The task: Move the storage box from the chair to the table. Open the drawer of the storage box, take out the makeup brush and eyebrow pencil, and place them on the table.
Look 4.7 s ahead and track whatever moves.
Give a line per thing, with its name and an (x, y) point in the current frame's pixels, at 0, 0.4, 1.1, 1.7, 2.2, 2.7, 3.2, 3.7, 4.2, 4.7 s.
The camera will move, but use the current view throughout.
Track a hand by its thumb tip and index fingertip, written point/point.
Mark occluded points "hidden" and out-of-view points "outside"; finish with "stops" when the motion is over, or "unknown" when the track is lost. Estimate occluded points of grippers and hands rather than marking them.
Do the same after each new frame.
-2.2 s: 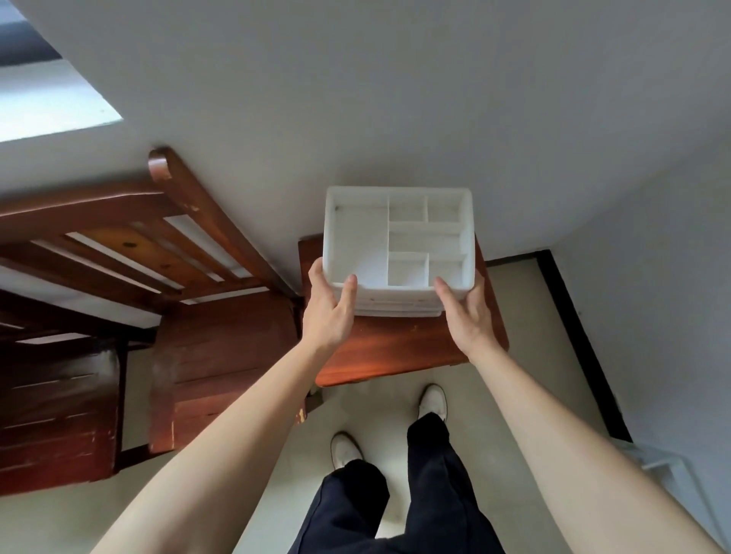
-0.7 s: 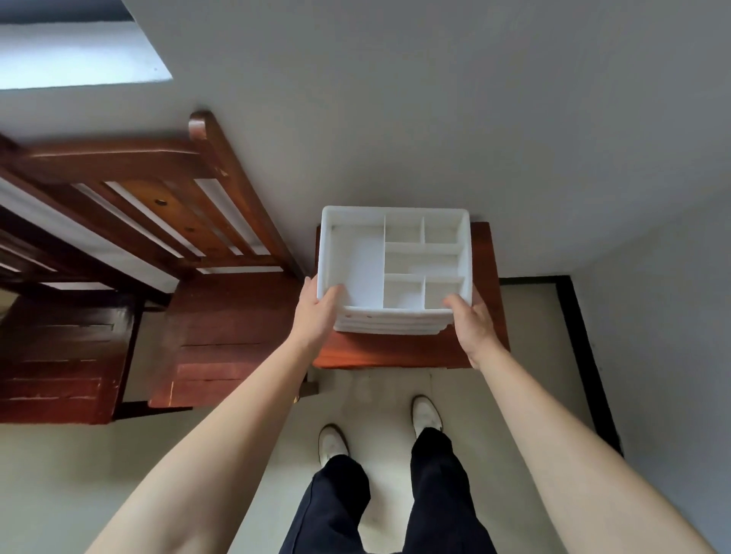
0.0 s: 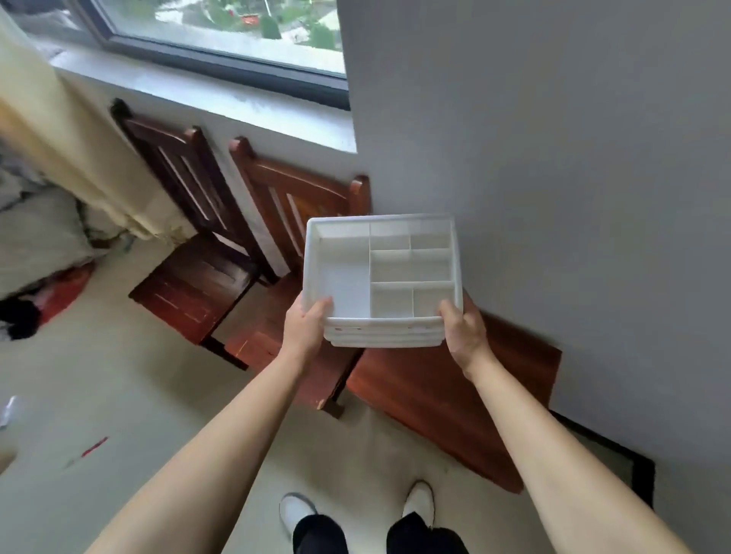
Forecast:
white plastic storage box: (383, 278) (65, 344) outside hidden hidden hidden hidden hidden hidden hidden
translucent plastic drawer: (384, 329) (30, 435) hidden hidden hidden hidden hidden hidden hidden hidden
translucent plastic drawer: (384, 338) (135, 397) outside hidden hidden hidden hidden hidden hidden hidden
translucent plastic drawer: (384, 344) (143, 404) outside hidden hidden hidden hidden hidden hidden hidden
left hand: (328, 301)/(330, 286) outside/(3, 416) unknown
right hand: (441, 305)/(429, 296) (130, 341)/(118, 321) outside unknown

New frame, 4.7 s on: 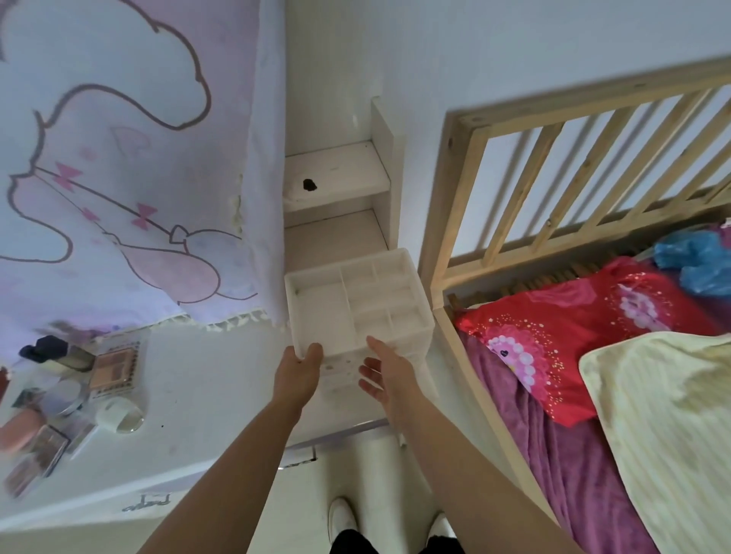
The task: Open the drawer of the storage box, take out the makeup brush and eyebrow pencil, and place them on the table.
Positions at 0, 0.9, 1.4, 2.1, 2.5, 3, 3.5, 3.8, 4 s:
translucent plastic drawer: (367, 358) (374, 357) (374, 371) (375, 384) stops
bunch of yellow makeup brushes: hidden hidden (377, 358) (376, 374) (384, 373) (386, 378) (385, 371) (323, 340) (259, 343)
left hand: (316, 343)/(311, 350) (318, 335)/(308, 345) (318, 333)/(305, 342) (335, 341)/(321, 325) (360, 379)/(375, 361) (367, 375)/(371, 370) (382, 370)/(377, 368) (321, 345)/(314, 345) (258, 358)/(252, 362)
right hand: (364, 339)/(366, 350) (379, 359)/(384, 356) (377, 368)/(403, 372) (422, 362)/(448, 368) (426, 366)/(443, 367) (429, 386)/(434, 383) (436, 377)/(452, 372) (415, 349)/(437, 321) (349, 341)/(360, 311)

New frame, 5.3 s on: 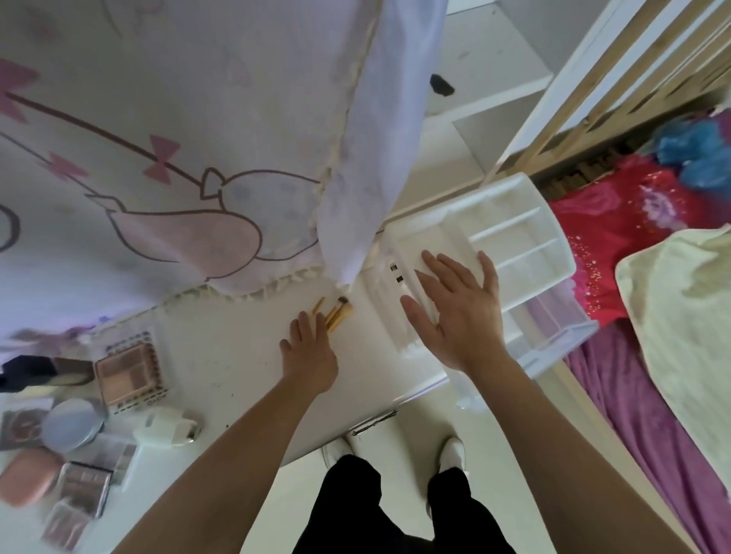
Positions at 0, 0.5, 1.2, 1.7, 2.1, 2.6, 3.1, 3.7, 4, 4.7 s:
translucent plastic drawer: (520, 348) (520, 348) (512, 348) (497, 309) stops
translucent plastic drawer: hidden hidden hidden (478, 322) (482, 319) (488, 324) (490, 347) (487, 354) (489, 347) (489, 347)
bunch of yellow makeup brushes: (329, 320) (321, 335) stops
bunch of black eyebrow pencils: hidden hidden hidden hidden hidden hidden (474, 334) (498, 379) (511, 373) (516, 367)
left hand: (329, 348)/(315, 314) (407, 317)/(375, 277) (464, 347)/(449, 316) (432, 351)/(435, 323) (426, 346)/(438, 315) (429, 342)/(438, 312) (433, 338)/(441, 311) (468, 368)/(465, 334) (510, 400)/(484, 353) (524, 392)/(487, 383)
right hand: (410, 293)/(417, 276) (485, 326)/(471, 299) (544, 334)/(523, 334) (504, 328)/(489, 315) (484, 334)/(487, 330) (495, 340)/(502, 342) (504, 379)/(500, 378) (545, 359)/(519, 377) (558, 352)/(538, 358) (543, 346)/(545, 343)

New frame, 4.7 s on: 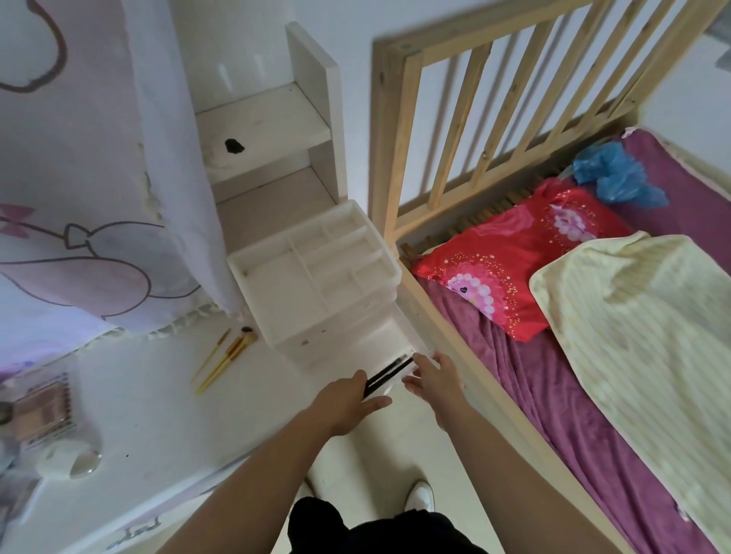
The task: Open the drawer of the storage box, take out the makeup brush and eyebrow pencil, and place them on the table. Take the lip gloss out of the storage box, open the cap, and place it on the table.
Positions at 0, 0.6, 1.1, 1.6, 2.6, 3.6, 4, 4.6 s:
bunch of black eyebrow pencils: (384, 376) (366, 367) (360, 356) (369, 352) (180, 385) (206, 357) stops
left hand: (387, 399)/(359, 394) (361, 374)/(345, 383) (370, 372)/(349, 359) (364, 360)/(351, 361) (169, 413)/(170, 406) (189, 374)/(172, 350) (249, 344)/(228, 312) (273, 344)/(271, 311)
right hand: (414, 355)/(424, 353) (411, 354)/(415, 359) (417, 363)/(414, 359) (419, 360)/(416, 361) (242, 421)/(240, 393) (238, 396)/(238, 373) (369, 355)/(366, 339) (368, 350)/(368, 351)

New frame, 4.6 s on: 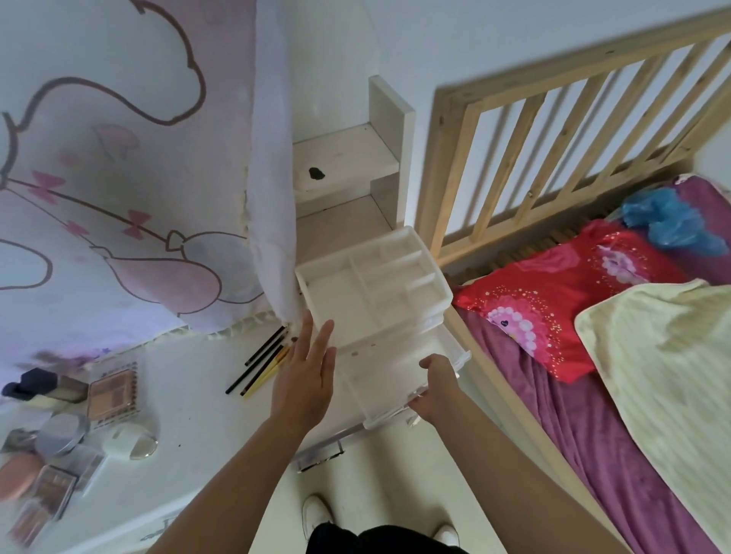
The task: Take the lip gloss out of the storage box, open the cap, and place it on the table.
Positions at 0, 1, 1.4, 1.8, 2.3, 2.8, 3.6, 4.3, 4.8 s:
translucent plastic drawer: (402, 377) (393, 346) stops
translucent plastic drawer: hidden (392, 360) (395, 363) (406, 392) stops
pink lip gloss tube: hidden hidden hidden (374, 415) (373, 417) (373, 417) (297, 426) (222, 436) (185, 403)
white tube with black ends: hidden hidden hidden (371, 384) (373, 391) (373, 391) (296, 419) (217, 448) (184, 411)
beige tube with black cap: hidden hidden hidden (405, 360) hidden hidden (457, 374) (290, 420) (210, 383)
left hand: (331, 350)/(331, 320) (332, 350)/(331, 318) (333, 350)/(330, 317) (333, 350)/(329, 317) (334, 350)/(328, 317) (355, 418)/(375, 404) (384, 405)/(387, 392) (220, 452)/(227, 443) (180, 409)/(187, 409)
right hand: (415, 368)/(415, 369) (393, 369)/(390, 362) (391, 376)/(391, 370) (410, 411)/(424, 411) (420, 400)/(420, 377) (404, 399)/(414, 380) (444, 382)/(443, 373) (287, 431)/(286, 416) (226, 405)/(231, 374)

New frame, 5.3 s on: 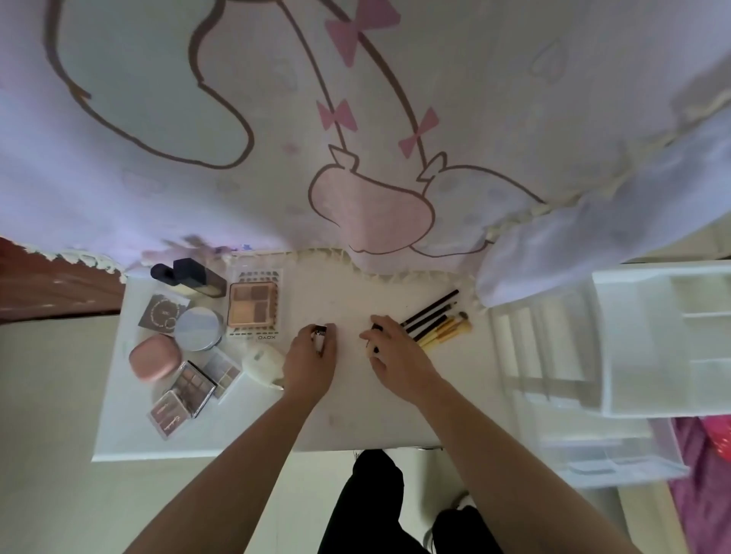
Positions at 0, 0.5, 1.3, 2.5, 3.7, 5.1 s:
translucent plastic drawer: (600, 448) (600, 448) (622, 447) (644, 425) hidden hidden
bunch of yellow makeup brushes: (440, 334) (440, 334) (440, 334) (440, 334) (431, 334) (337, 324)
pink lip gloss tube: (329, 334) (329, 338) (329, 338) (329, 338) (325, 336) (348, 354)
white tube with black ends: (318, 338) (300, 324) stops
beige tube with black cap: (375, 339) (367, 336) (355, 332) (355, 332) (355, 332) hidden
left hand: (334, 326)/(324, 334) (410, 339)/(381, 304) (679, 414)/(660, 347) (522, 458)/(492, 403) (322, 350)/(320, 338) (335, 318)/(332, 360)
right hand: (375, 353)/(363, 333) (471, 382)/(463, 368) (648, 474)/(625, 467) (579, 458)/(573, 463) (431, 323)/(452, 323) (361, 347)/(366, 363)

